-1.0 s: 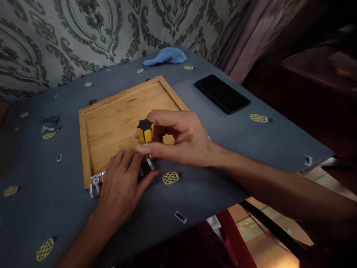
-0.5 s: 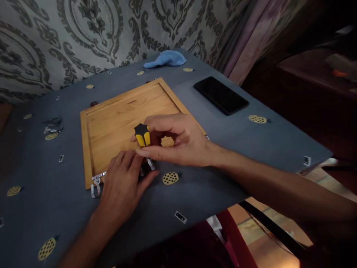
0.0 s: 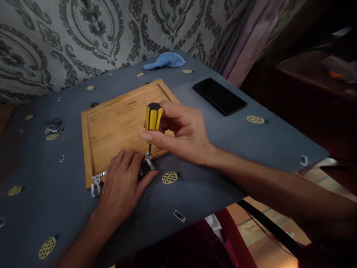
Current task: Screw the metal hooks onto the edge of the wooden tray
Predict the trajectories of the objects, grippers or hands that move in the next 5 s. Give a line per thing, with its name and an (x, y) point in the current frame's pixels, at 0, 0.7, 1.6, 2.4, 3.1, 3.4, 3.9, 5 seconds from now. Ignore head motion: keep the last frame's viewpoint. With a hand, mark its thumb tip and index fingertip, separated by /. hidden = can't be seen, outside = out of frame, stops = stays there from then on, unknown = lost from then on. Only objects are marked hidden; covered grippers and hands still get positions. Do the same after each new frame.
yellow and black screwdriver: (153, 124) (148, 133) (144, 141) (144, 141) (154, 129) (151, 133) (147, 138) (146, 144)
right hand: (135, 136)/(156, 133) (134, 147)/(151, 142) (130, 154)/(153, 148) (130, 155)/(156, 147) (134, 145)/(161, 142) (133, 145)/(157, 145) (135, 149)/(158, 146) (130, 154)/(159, 150)

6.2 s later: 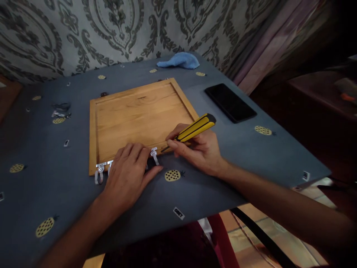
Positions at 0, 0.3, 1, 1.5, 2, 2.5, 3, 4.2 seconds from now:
yellow and black screwdriver: (189, 133) (187, 138) (182, 145) (181, 147) (184, 149) (165, 137) (159, 138) (143, 126)
left hand: (160, 165)/(152, 153) (159, 165)/(152, 156) (159, 166)/(151, 157) (185, 154)/(178, 113) (200, 153)/(209, 148) (175, 139)/(179, 133) (166, 139)/(174, 133) (147, 128)/(153, 105)
right hand: (164, 144)/(167, 144) (162, 149)/(162, 150) (160, 154)/(161, 156) (161, 157)/(172, 162) (165, 155)/(168, 158) (166, 174)/(162, 174) (163, 173)/(156, 172) (167, 173)/(165, 177)

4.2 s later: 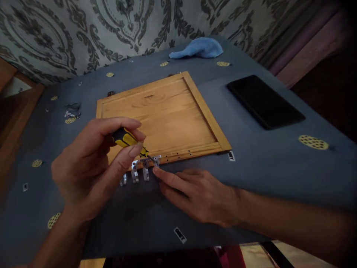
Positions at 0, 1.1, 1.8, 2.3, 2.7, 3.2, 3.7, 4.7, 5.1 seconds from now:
yellow and black screwdriver: (132, 144) (135, 146) (135, 152) (135, 157) (138, 159) (154, 162) (161, 160) (147, 159) (149, 153)

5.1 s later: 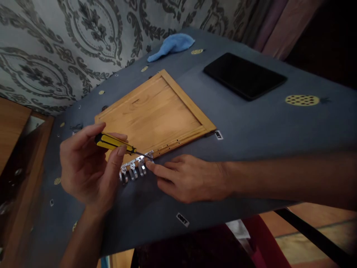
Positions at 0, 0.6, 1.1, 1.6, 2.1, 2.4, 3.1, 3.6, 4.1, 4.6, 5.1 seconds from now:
yellow and black screwdriver: (119, 145) (117, 146) (108, 147) (117, 147) (117, 148) (117, 147) (117, 146) (115, 147) stops
left hand: (126, 146)/(102, 123) (132, 148)/(102, 126) (117, 146)/(85, 124) (127, 149)/(104, 125) (132, 148)/(102, 126) (128, 147)/(109, 126) (125, 149)/(106, 125) (122, 149)/(97, 125) (124, 149)/(102, 126) stops

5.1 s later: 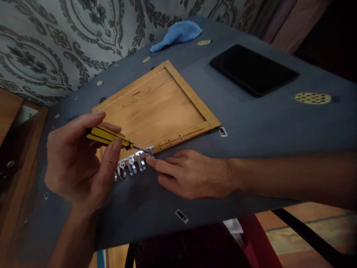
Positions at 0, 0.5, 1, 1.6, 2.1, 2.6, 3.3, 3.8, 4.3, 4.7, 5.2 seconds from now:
left hand: (123, 142)/(99, 110) (124, 145)/(102, 113) (124, 145)/(100, 114) (124, 143)/(99, 112) (124, 144)/(102, 114) (126, 145)/(102, 116) (125, 146)/(101, 119) (126, 146)/(102, 121) (132, 148)/(106, 120) (129, 144)/(106, 115) (128, 144)/(109, 115)

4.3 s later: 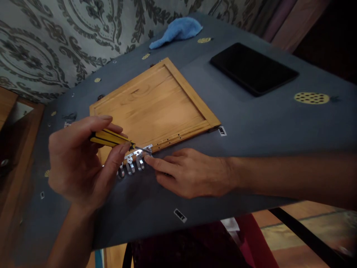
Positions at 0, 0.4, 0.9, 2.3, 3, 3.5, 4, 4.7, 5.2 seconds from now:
yellow and black screwdriver: (116, 140) (114, 139) (115, 138) (114, 139) (103, 140) (110, 141) stops
left hand: (129, 147)/(103, 117) (127, 142)/(102, 112) (125, 142)/(106, 112) (131, 142)/(106, 111) (117, 139)/(80, 110) (125, 138)/(92, 112) unknown
right hand: (159, 173)/(158, 172) (159, 174)/(162, 175) (159, 173)/(162, 174) (159, 172)/(163, 174) (159, 172)/(160, 171) (159, 173)/(161, 173) (158, 173)/(161, 174) (159, 174)/(158, 173) (158, 172)/(149, 164)

